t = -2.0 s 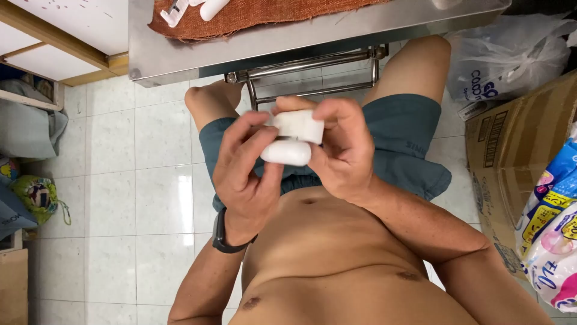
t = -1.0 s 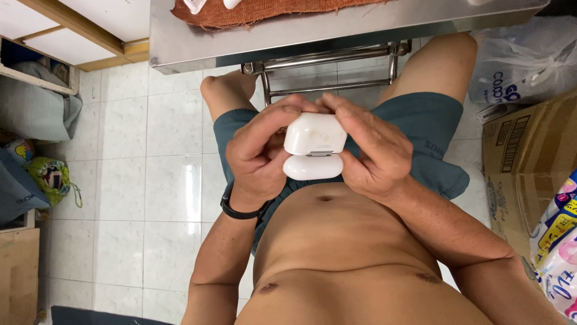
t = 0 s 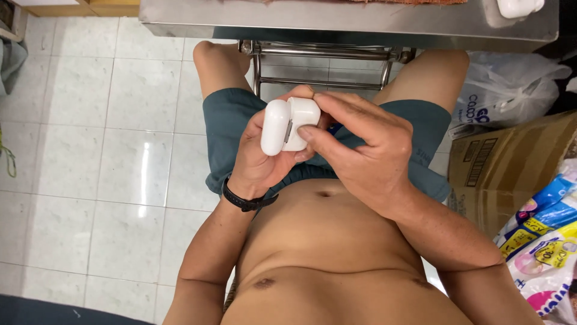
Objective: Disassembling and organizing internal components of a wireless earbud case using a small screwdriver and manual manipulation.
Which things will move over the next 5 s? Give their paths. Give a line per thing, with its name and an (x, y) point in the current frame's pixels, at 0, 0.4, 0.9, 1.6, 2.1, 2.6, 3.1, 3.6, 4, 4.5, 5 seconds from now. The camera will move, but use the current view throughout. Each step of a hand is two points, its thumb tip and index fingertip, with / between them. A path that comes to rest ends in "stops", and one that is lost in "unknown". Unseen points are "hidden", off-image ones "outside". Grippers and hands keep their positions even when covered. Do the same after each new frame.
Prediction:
white earbud charging case: (289, 125) (286, 132) (224, 110) (199, 147) (212, 157) (223, 149) (224, 147) (228, 151) (245, 152) (245, 142) (252, 142)
blue-handled screwdriver: hidden outside outside (342, 124) (281, 131) (285, 110) (244, 111) (267, 55) (338, 182) (349, 151) (290, 172)
left hand: (287, 126)/(307, 113) (279, 125)/(296, 99) (207, 101)/(238, 81) (191, 127)/(238, 125) (208, 131)/(249, 136) (218, 122)/(259, 133) (224, 123)/(260, 138) (232, 132)/(261, 134) (250, 136)/(276, 138) (245, 122)/(278, 132) (218, 88)/(273, 133)
right hand: (307, 120)/(312, 102) (304, 119)/(305, 96) outside (414, 136)/(408, 72) (262, 177)/(341, 72) (245, 138)/(356, 39) (229, 90)/(292, 33) outside (368, 170)/(365, 107) (329, 151)/(330, 87) (261, 165)/(274, 125)

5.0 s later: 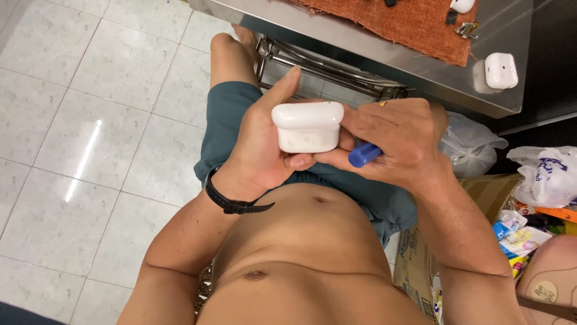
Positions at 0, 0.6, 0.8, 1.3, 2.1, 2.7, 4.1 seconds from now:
white earbud charging case: (308, 126) (340, 147) (349, 146) (345, 129) (344, 130) (352, 133) (359, 107)
blue-handled screwdriver: (364, 154) (407, 184) (418, 179) (414, 163) (418, 152) (404, 145) (406, 132)
left hand: (294, 68)/(333, 122) (335, 188)/(342, 130) (347, 187)/(353, 129) (337, 168)/(334, 96) (356, 151)/(332, 101) (365, 161)/(338, 102) (347, 109)/(350, 93)
right hand: (306, 150)/(334, 115) (346, 165)/(362, 139) (355, 182)/(368, 134) (349, 159)/(376, 112) (351, 160)/(381, 98) (356, 152)/(362, 92) (351, 128)/(368, 98)

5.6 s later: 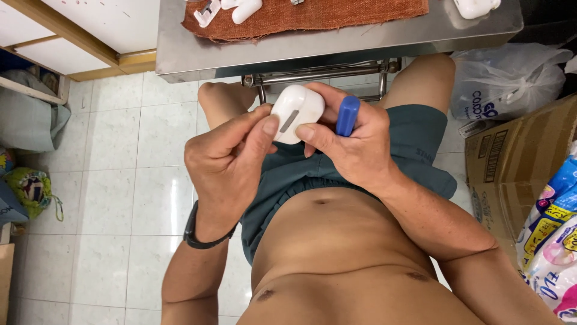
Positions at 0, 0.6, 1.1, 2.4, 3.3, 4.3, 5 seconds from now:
white earbud charging case: (297, 114) (283, 106) (297, 110) (301, 112) (305, 103) outside outside
blue-handled screwdriver: (346, 118) (338, 122) (342, 116) (362, 121) (366, 108) (391, 84) (380, 115)
left hand: (273, 121)/(270, 109) (291, 114)/(273, 87) (285, 109)/(288, 92) (270, 107)/(280, 93) (319, 146)/(301, 91) outside unknown
right hand: (300, 130)/(302, 90) (320, 94)/(294, 133) (305, 117)/(298, 114) (325, 131)/(313, 105) (327, 107)/(322, 116) (378, 76)/(354, 73) (379, 104)/(358, 132)

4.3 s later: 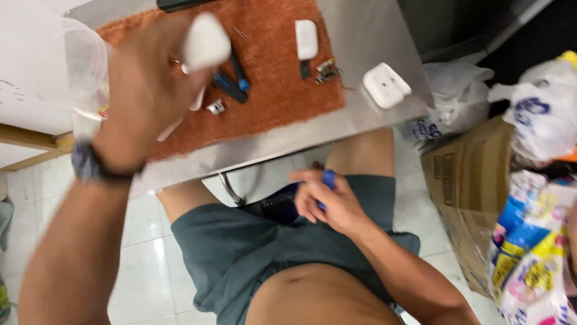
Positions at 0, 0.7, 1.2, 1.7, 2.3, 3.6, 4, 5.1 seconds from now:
white earbud charging case: (207, 42) (244, 19) (271, 2) stops
blue-handled screwdriver: (326, 187) (328, 200) (299, 103) (297, 104) (291, 100) (292, 94) (286, 79) (286, 79)
clear plastic tub of earbud parts: (68, 72) (68, 72) (88, 73) (108, 73) (111, 75) (78, 73) (73, 69) (73, 69)
right hand: (312, 183)/(290, 177) (324, 189)/(311, 214) (289, 110)/(284, 101) (284, 139)/(279, 85) (276, 116)/(278, 90) (275, 106)/(280, 87) (278, 100)/(296, 72) (247, 24)/(248, 33)

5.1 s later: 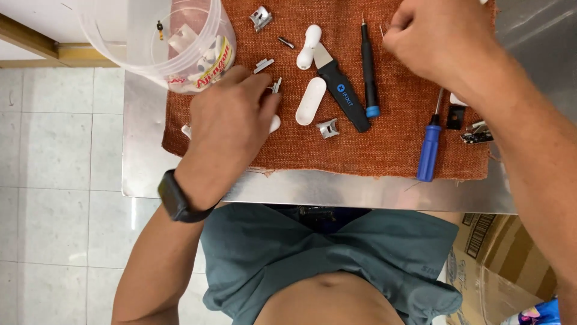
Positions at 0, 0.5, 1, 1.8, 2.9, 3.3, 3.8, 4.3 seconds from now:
thin metal pin: (382, 31) (403, 31) (362, 86) (309, 112) (309, 115) (361, 93) (379, 158) (387, 167)
small gray hinge piece with protruding pin: (277, 86) (289, 70) (284, 100) (298, 107) (300, 115) (279, 85) (266, 87) (266, 87)
silver metal hinge bracket: (328, 128) (328, 128) (328, 128) (328, 128) (328, 128) (328, 128) (328, 128) (344, 140)
left hand: (274, 94)/(261, 103) (279, 76)/(279, 89) (281, 104)/(280, 96) (287, 108)/(292, 92) (288, 121)/(287, 109) (269, 88)/(270, 79) (259, 89)/(270, 96) (342, 148)/(344, 140)
right hand: (399, 36)/(392, 46) (407, 39)/(408, 50) (374, 85)/(379, 83) (325, 111)/(323, 112) (314, 116)/(314, 117) (378, 99)/(371, 98) (395, 159)/(383, 166) (408, 170)/(393, 168)

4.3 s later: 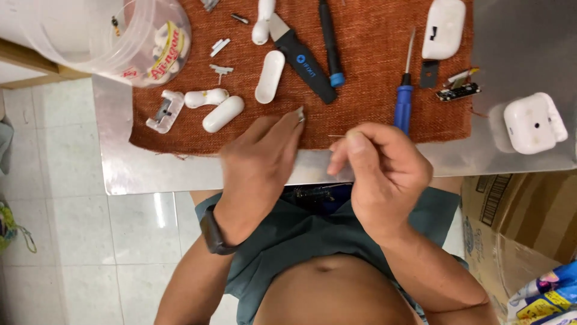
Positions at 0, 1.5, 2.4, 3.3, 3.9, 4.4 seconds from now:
thin metal pin: (337, 136) (285, 132) (300, 130) (312, 115) (320, 114) (328, 111)
silver metal hinge bracket: (300, 115) (272, 139) (288, 142) (284, 130) (297, 123) (281, 118)
left hand: (297, 123)/(296, 114) (278, 149)/(276, 142) (301, 157)/(278, 122) (284, 138)/(282, 127) (291, 133)/(293, 122) (203, 101)/(211, 117)
right hand: (354, 136)/(344, 137) (297, 131)/(293, 129) (308, 126)/(307, 136) (326, 110)/(319, 118) (332, 109)/(326, 115) (341, 105)/(334, 113)

